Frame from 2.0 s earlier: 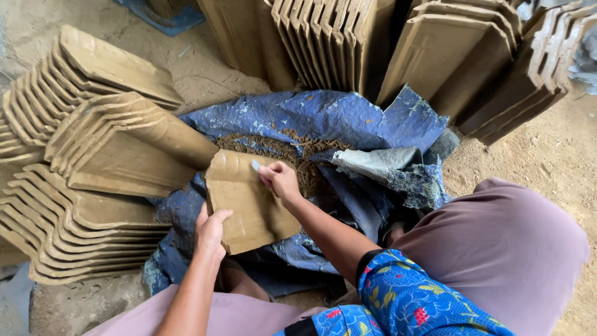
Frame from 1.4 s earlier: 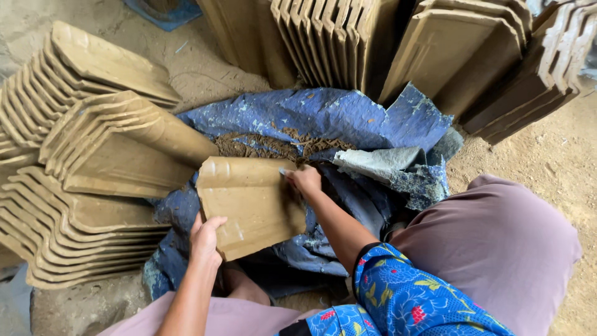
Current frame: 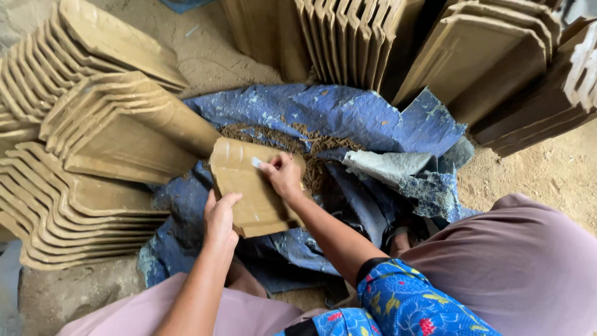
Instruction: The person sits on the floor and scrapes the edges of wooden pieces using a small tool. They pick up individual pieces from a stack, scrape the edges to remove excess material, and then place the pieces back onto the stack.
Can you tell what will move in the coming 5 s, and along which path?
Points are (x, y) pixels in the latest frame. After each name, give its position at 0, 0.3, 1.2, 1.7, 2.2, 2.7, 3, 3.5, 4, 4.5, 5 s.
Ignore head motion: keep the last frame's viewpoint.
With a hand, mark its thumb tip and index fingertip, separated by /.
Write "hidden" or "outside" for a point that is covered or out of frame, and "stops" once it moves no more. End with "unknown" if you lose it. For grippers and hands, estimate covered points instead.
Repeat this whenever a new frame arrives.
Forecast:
tan curved clay roof tile: (254, 189) (252, 191) (255, 204) (250, 203) (264, 194) (275, 192) (279, 195) (282, 195) (284, 198) (284, 200) (274, 204)
small knife with pink handle: (262, 166) (253, 171) (298, 179) (269, 169) (306, 168) (327, 179) (306, 192) (323, 172) (318, 170) (316, 179) (340, 169)
left hand: (239, 195)/(223, 181) (239, 192)/(223, 179) (233, 215)/(224, 199) (237, 215)/(226, 199) (246, 213)/(235, 191) (262, 201)/(259, 177) (283, 178)/(269, 168) (291, 187)/(276, 184) (300, 201)/(282, 192) (288, 204)/(276, 191) (256, 203)/(265, 199)
right hand: (263, 168)/(273, 169) (256, 170)/(266, 171) (298, 168)/(305, 179) (275, 184)/(267, 162) (305, 172)/(307, 171) (324, 186)/(331, 189) (306, 197)/(313, 199) (332, 180)/(337, 181) (332, 178)/(329, 175) (327, 177)/(325, 178) (343, 180)/(345, 177)

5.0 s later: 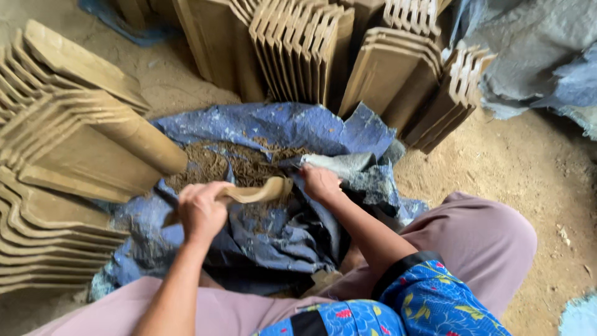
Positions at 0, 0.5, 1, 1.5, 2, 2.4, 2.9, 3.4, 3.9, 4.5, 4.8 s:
tan curved clay roof tile: (241, 195) (225, 197) (234, 197) (222, 197) (212, 191) (229, 188) (290, 171) (301, 168) (316, 165) (313, 163) (300, 167)
small knife with pink handle: (298, 168) (261, 187) (292, 189) (265, 186) (244, 176) (265, 181) (331, 140) (307, 162) (340, 136) (354, 132) (327, 135)
left hand: (224, 195)/(232, 190) (188, 200)/(199, 189) (177, 200)/(189, 192) (174, 200)/(187, 188) (203, 191)/(207, 178) (204, 197)/(201, 185) (280, 184)/(272, 160) (291, 176)/(285, 155) (305, 182)/(298, 161) (297, 181)/(291, 162) (288, 173)/(278, 153)
right hand: (302, 177)/(304, 175) (267, 194)/(267, 195) (299, 193)/(300, 199) (270, 189)/(269, 190) (237, 195)/(243, 177) (269, 184)/(267, 178) (320, 150)/(324, 147) (314, 171)/(316, 168) (345, 149)/(343, 148) (352, 141)/(355, 145) (326, 134)/(320, 150)

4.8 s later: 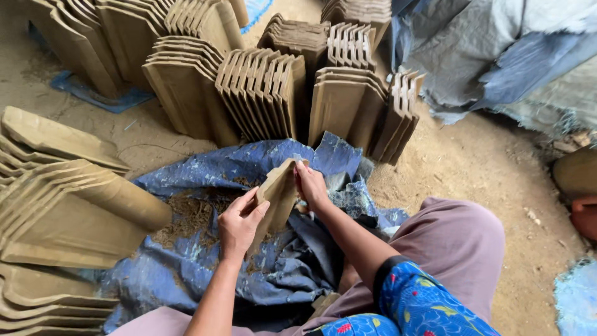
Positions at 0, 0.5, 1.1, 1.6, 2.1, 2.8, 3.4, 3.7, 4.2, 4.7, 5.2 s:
tan curved clay roof tile: (277, 198) (271, 196) (269, 199) (274, 195) (289, 204) (300, 202) (283, 220) (267, 218) (264, 215) (258, 220) (252, 222)
small knife with pink handle: (298, 166) (267, 187) (275, 193) (317, 176) (298, 174) (305, 232) (294, 194) (295, 182) (268, 208) (294, 190) (282, 192)
left hand: (267, 205)/(256, 189) (256, 204)/(247, 190) (254, 204)/(245, 190) (256, 206)/(245, 192) (296, 229)/(293, 215) (290, 220)/(296, 216) (262, 221)/(259, 208) (256, 222)/(249, 213) (250, 226)/(243, 216) (236, 230)/(230, 223) (232, 234)/(227, 222)
right hand: (297, 166)/(295, 181) (266, 184)/(267, 202) (271, 197)/(276, 201) (315, 181)/(320, 184) (298, 179)/(291, 168) (293, 247)/(304, 245) (296, 204)/(305, 205) (291, 194)/(295, 190) (279, 221)/(277, 219) (307, 195)/(300, 197) (284, 189)/(280, 202)

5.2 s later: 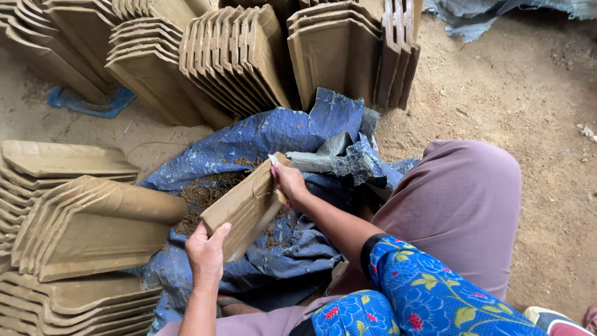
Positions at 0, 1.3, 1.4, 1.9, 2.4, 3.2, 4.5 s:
tan curved clay roof tile: (246, 207) (233, 214) (237, 215) (234, 218) (225, 230) (224, 241) (215, 231)
small knife with pink handle: (276, 168) (269, 172) (293, 169) (288, 179) (285, 191) (279, 203) (211, 203)
left hand: (227, 224)/(221, 212) (204, 225)/(200, 225) (193, 229)/(192, 229) (180, 232)/(181, 235) (162, 245)/(169, 258) (174, 263)/(174, 257) (205, 265)/(198, 253)
right hand: (278, 164)/(276, 179) (269, 183)/(266, 181) (291, 177)/(287, 172) (297, 187)/(294, 186) (288, 197)/(288, 197) (284, 211)/(282, 205) (214, 206)/(221, 206)

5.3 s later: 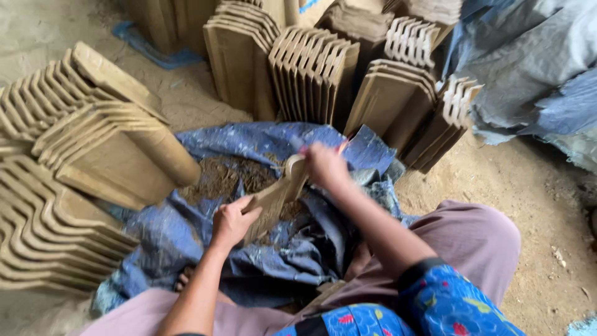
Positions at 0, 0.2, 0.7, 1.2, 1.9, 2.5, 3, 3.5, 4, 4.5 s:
tan curved clay roof tile: (271, 201) (280, 200) (290, 199) (297, 194) (270, 211) (256, 240) (119, 250) (30, 275) (35, 263) (125, 242)
small knife with pink handle: (306, 151) (272, 194) (298, 162) (329, 163) (305, 205) (309, 204) (236, 189) (155, 228) (153, 227) (267, 177)
left hand: (262, 211)/(257, 199) (263, 210)/(260, 197) (262, 208)/(258, 197) (269, 213)/(265, 200) (234, 241)/(241, 242) (229, 241)/(205, 228) (134, 233)/(120, 240) (51, 283)/(42, 303) (37, 294)/outside (181, 195)/(198, 175)
right hand: (299, 160)/(301, 161) (284, 204)/(284, 202) (307, 172)/(308, 171) (331, 160)/(336, 167) (295, 187)/(293, 199) (290, 204)/(294, 198) (219, 200)/(216, 175) (138, 240)/(139, 219) (145, 239)/(141, 213) (270, 185)/(264, 182)

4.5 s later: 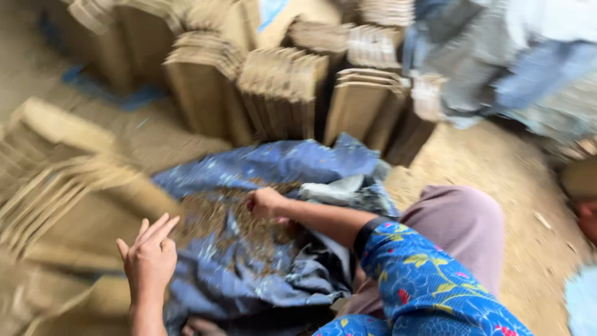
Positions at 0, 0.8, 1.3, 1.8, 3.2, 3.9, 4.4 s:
small knife with pink handle: (250, 202) (436, 83) (460, 101) (465, 118) (267, 208) (283, 183) (322, 163)
tan curved clay roof tile: (431, 121) (458, 114) (461, 115) (459, 141) (282, 198) (297, 208) (309, 200)
left hand: (163, 243)/(177, 219) (442, 145)/(456, 128) (436, 136)/(435, 136) (406, 145)/(410, 139) (266, 211)/(252, 194) (276, 214)/(265, 192) (284, 222)/(276, 197)
right hand: (255, 210)/(248, 207) (437, 87)/(438, 80) (462, 101)/(457, 105) (470, 122)/(467, 125) (278, 214)/(279, 212) (292, 192)/(294, 186) (323, 170)/(321, 172)

